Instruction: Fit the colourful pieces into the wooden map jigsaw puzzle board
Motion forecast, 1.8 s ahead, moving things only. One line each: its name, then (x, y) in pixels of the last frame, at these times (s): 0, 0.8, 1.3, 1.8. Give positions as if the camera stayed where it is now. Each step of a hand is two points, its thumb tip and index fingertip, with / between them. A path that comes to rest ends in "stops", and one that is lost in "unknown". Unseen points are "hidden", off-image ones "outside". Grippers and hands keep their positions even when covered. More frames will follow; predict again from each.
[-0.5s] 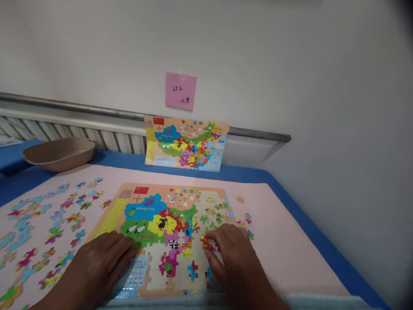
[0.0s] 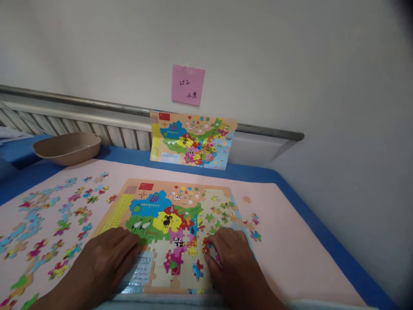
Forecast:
red and yellow jigsaw piece: (207, 247) (207, 258) stops
left hand: (139, 246)/(141, 245) (139, 248)/(139, 244) (131, 248)/(138, 244) (133, 248)/(138, 244)
right hand: (210, 251)/(206, 247) (256, 224)/(252, 229) (269, 229)/(265, 235) (261, 238)/(256, 233)

